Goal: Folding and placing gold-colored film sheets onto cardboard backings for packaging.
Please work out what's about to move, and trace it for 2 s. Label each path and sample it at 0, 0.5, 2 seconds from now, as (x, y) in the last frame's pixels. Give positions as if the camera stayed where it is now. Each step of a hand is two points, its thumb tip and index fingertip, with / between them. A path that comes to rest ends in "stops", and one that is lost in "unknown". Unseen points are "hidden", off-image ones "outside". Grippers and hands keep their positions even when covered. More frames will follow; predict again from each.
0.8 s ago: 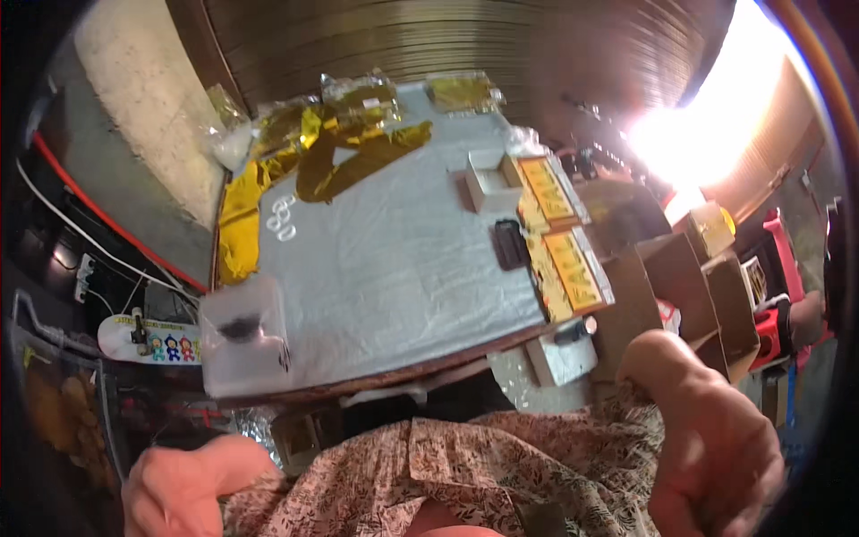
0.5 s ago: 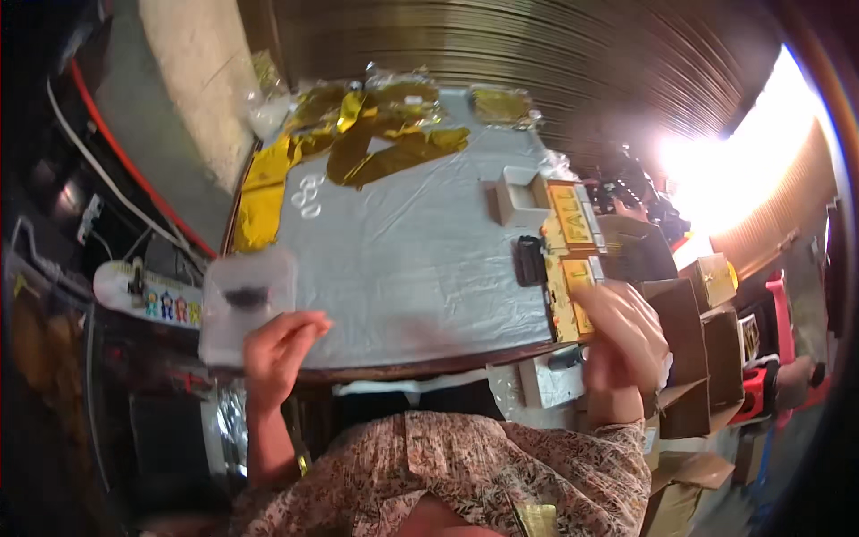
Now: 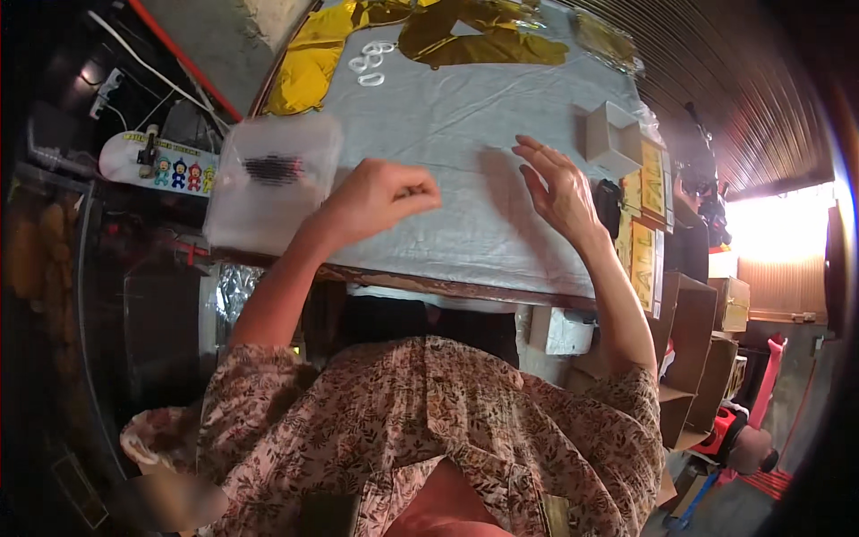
gold foil number-shaped sheet: (472, 44) (482, 44) (504, 51)
left hand: (430, 201)/(427, 196) (441, 58)/(440, 52) (467, 53)/(452, 62)
right hand: (531, 172)/(520, 150) (512, 106)/(502, 81) (470, 66)/(474, 57)

